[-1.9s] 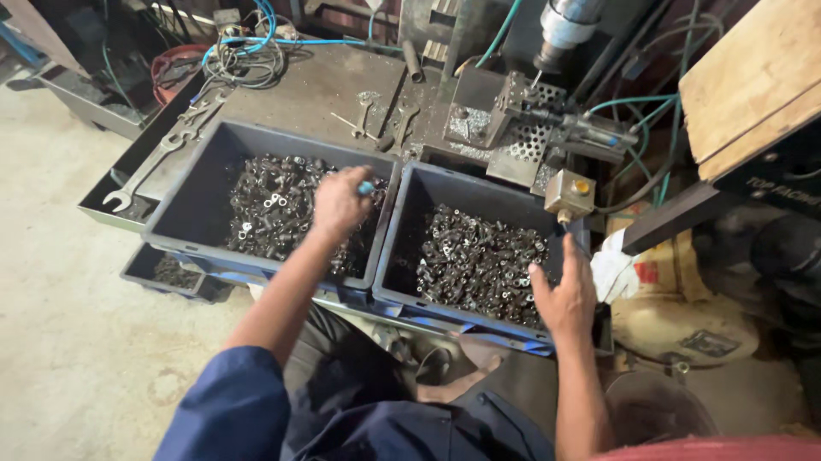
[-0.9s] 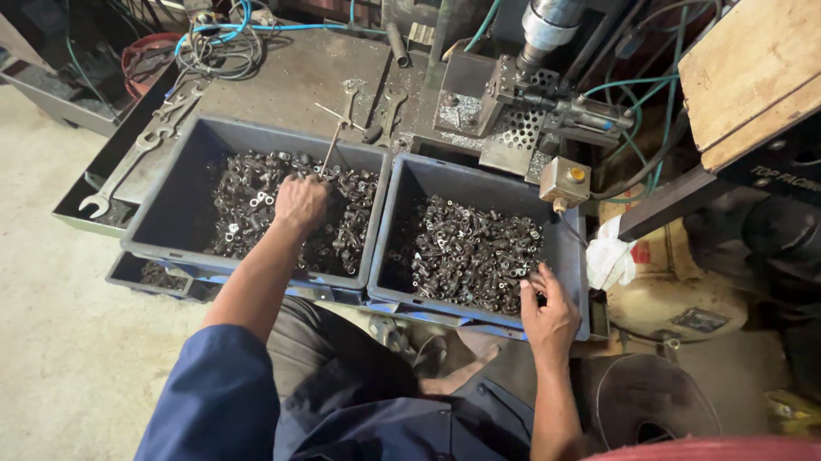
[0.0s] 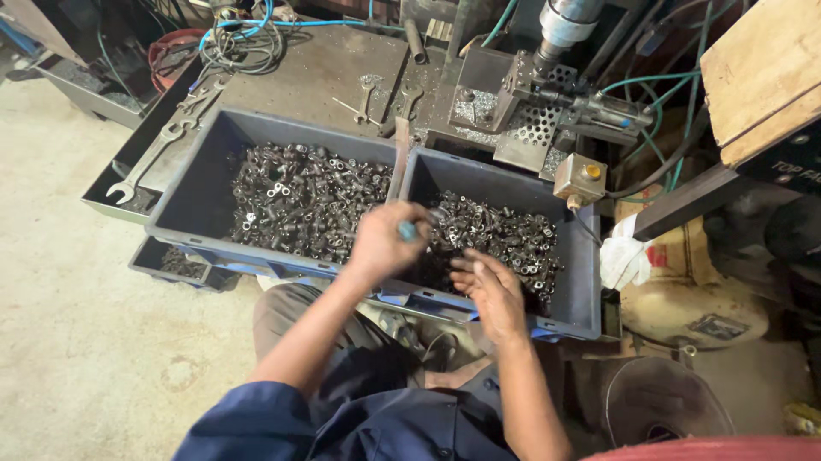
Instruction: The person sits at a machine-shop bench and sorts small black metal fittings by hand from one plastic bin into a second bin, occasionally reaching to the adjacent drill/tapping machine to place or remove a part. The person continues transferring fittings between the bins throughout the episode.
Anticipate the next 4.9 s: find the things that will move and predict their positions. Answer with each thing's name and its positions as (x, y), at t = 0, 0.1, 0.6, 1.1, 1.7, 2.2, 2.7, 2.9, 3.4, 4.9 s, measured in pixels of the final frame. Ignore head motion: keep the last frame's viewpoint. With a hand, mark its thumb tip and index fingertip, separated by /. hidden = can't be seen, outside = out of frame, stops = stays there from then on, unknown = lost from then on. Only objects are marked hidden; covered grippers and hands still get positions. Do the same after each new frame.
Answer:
blue-handled screwdriver: (403, 192) (452, 212) (448, 225) (436, 238) (411, 263) (506, 105) (502, 98) (441, 161) (437, 206) (300, 164)
small black metal eye fitting: hidden (472, 251) (566, 271) (598, 285) (534, 283) (572, 274) (575, 276) (581, 273) (543, 116) hidden
left hand: (426, 228)/(424, 218) (461, 280)/(459, 251) (433, 272)/(450, 239) (426, 258)/(436, 228) (430, 250)/(432, 235) (498, 114)/(501, 100) (498, 114)/(496, 105) (444, 170)/(446, 160) (433, 214)/(441, 194) (299, 189)/(301, 190)
right hand: (480, 266)/(469, 253) (487, 258)/(468, 251) (578, 270)/(571, 260) (592, 280)/(607, 278) (542, 287)/(541, 271) (573, 287)/(583, 279) (578, 290)/(586, 284) (582, 275)/(587, 268) (551, 112)/(553, 113) (562, 277)/(583, 260)

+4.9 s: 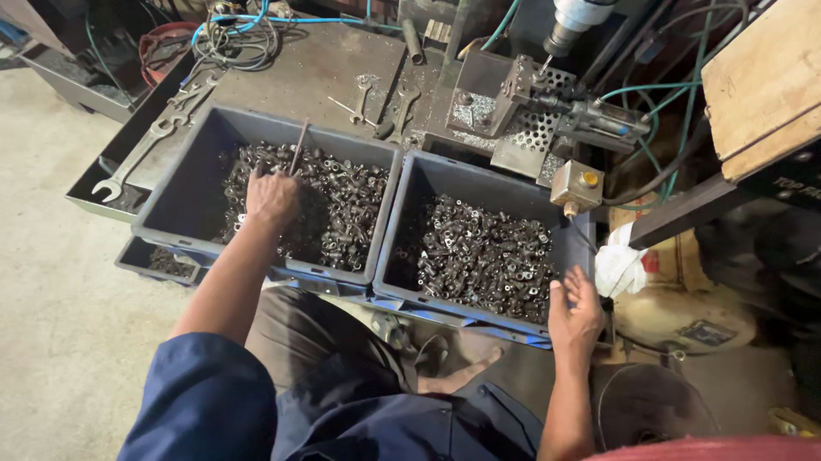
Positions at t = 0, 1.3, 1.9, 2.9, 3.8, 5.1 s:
blue-handled screwdriver: (294, 164) (422, 206) (436, 203) (426, 197) (524, 103) (433, 206)
small black metal eye fitting: hidden (454, 257) (572, 274) (548, 259) (566, 272) (542, 115)
left hand: (292, 190)/(294, 190) (447, 245)/(446, 237) (429, 239)/(440, 218) (415, 232)/(425, 182) (505, 101)/(505, 98) (428, 214)/(439, 190)
right hand: (557, 284)/(578, 266) (461, 274)/(463, 247) (566, 278)/(574, 266) (536, 260)/(548, 249) (568, 286)/(575, 280) (550, 108)/(553, 107)

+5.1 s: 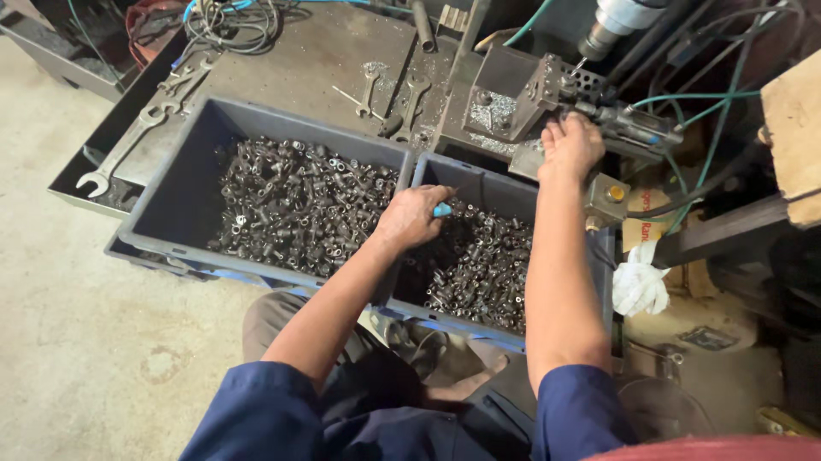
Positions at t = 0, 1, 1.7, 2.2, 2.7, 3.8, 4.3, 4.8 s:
blue-handled screwdriver: (443, 209) (424, 186) (303, 149) (287, 153) (277, 149) (261, 147) (263, 146) (269, 146)
left hand: (438, 217)/(449, 192) (427, 188)/(434, 170) (300, 183)/(299, 190) (297, 189)/(295, 195) (296, 182)/(293, 189) (282, 172)/(282, 169) stops
right hand: (571, 107)/(574, 106) (591, 199)/(613, 173) (557, 301)/(575, 285) (619, 302)/(611, 280) (539, 295)/(549, 277) (571, 281)/(576, 263) (614, 309)/(561, 275) (591, 297)/(545, 275)

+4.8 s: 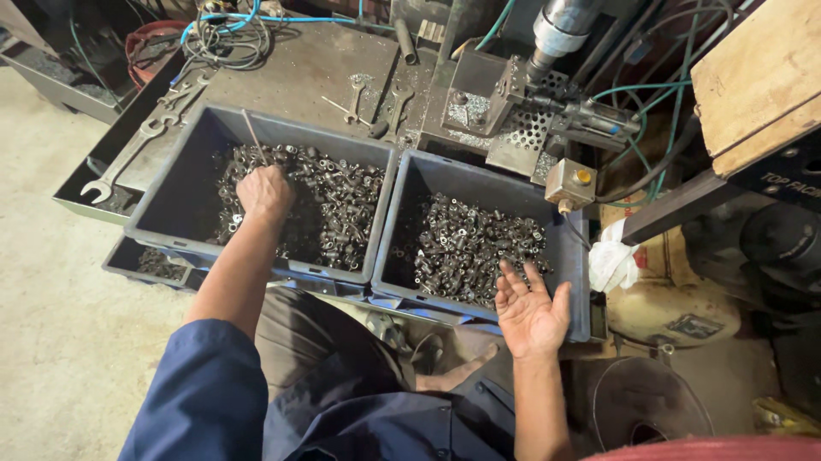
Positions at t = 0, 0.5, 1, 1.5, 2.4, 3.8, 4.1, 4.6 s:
blue-handled screwdriver: (262, 155) (255, 158) (252, 142) (462, 252) (527, 109) (427, 206) (428, 202) (331, 165)
small black metal eye fitting: hidden hidden hidden (467, 261) (543, 275) (530, 109) hidden hidden
left hand: (278, 179)/(277, 181) (274, 183)/(270, 187) (277, 167)/(275, 164) (451, 296)/(466, 277) (506, 102)/(503, 103) (426, 216)/(431, 196) (428, 211)/(434, 192) (326, 173)/(328, 151)
right hand: (570, 282)/(526, 264) (449, 293)/(373, 291) (466, 287)/(447, 281) (480, 258)/(463, 255) (549, 286)/(555, 278) (531, 112)/(533, 104) (569, 180)/(585, 164) (542, 254)/(582, 223)

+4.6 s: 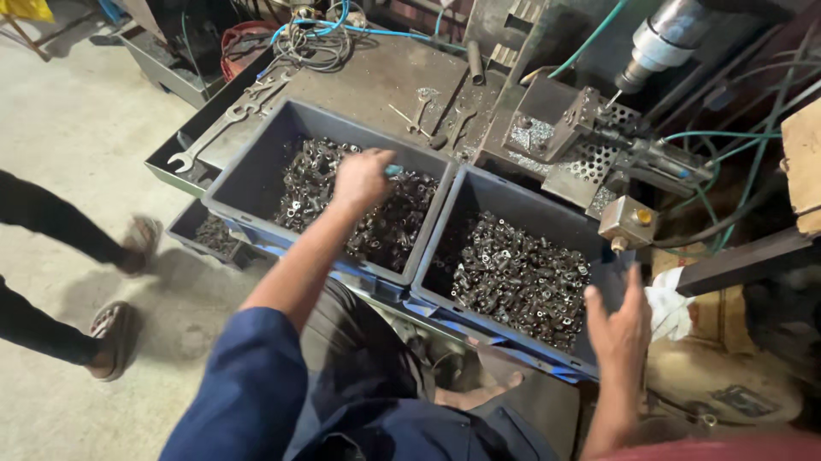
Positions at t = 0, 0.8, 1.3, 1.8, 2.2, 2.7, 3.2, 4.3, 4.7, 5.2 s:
blue-handled screwdriver: (391, 170) (330, 152) (325, 143) (501, 245) (493, 242) (482, 249) (484, 245) (601, 139) (561, 123) (473, 221)
small black metal eye fitting: hidden hidden hidden (501, 291) (545, 305) (641, 321) (654, 330) (624, 315) (627, 314) (602, 185)
left hand: (385, 177)/(391, 157) (332, 178)/(333, 176) (337, 172)/(341, 160) (494, 291)/(498, 280) (482, 278)/(493, 266) (458, 286)/(485, 258) (458, 280)/(484, 237) (581, 128)/(579, 129) (561, 130)/(561, 126) (469, 224)/(482, 206)
right hand: (589, 291)/(638, 266) (573, 324)/(596, 308) (575, 317)/(592, 303) (491, 303)/(495, 278) (538, 319)/(557, 291) (634, 332)/(650, 328) (644, 337)/(656, 333) (623, 329)/(634, 326) (628, 328)/(638, 323) (609, 197)/(612, 190)

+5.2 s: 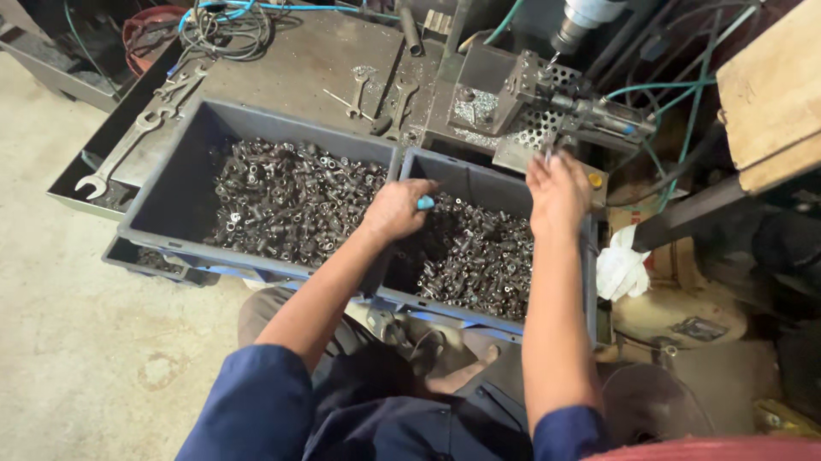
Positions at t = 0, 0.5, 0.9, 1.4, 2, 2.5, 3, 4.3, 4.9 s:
blue-handled screwdriver: (426, 202) (432, 213) (433, 209) (370, 179) (283, 156) (274, 166) (291, 182) (477, 258) (439, 225)
small black metal eye fitting: (549, 149) (548, 110) hidden hidden hidden hidden hidden hidden hidden
small black metal eye fitting: hidden hidden hidden hidden hidden hidden hidden (475, 267) (589, 278)
left hand: (423, 206)/(433, 186) (425, 220)/(440, 192) (425, 219)/(442, 190) (366, 188)/(373, 165) (283, 189)/(284, 197) (282, 196)/(280, 201) (293, 213)/(289, 215) (458, 312)/(473, 288) (421, 268)/(438, 213)
right hand: (556, 160)/(559, 152) (554, 102)/(558, 99) (562, 163)/(582, 137) (563, 204)/(598, 175) (538, 238)/(570, 212) (542, 217)/(607, 190) (528, 266)/(556, 245) (487, 267)/(473, 261) (591, 285)/(595, 274)

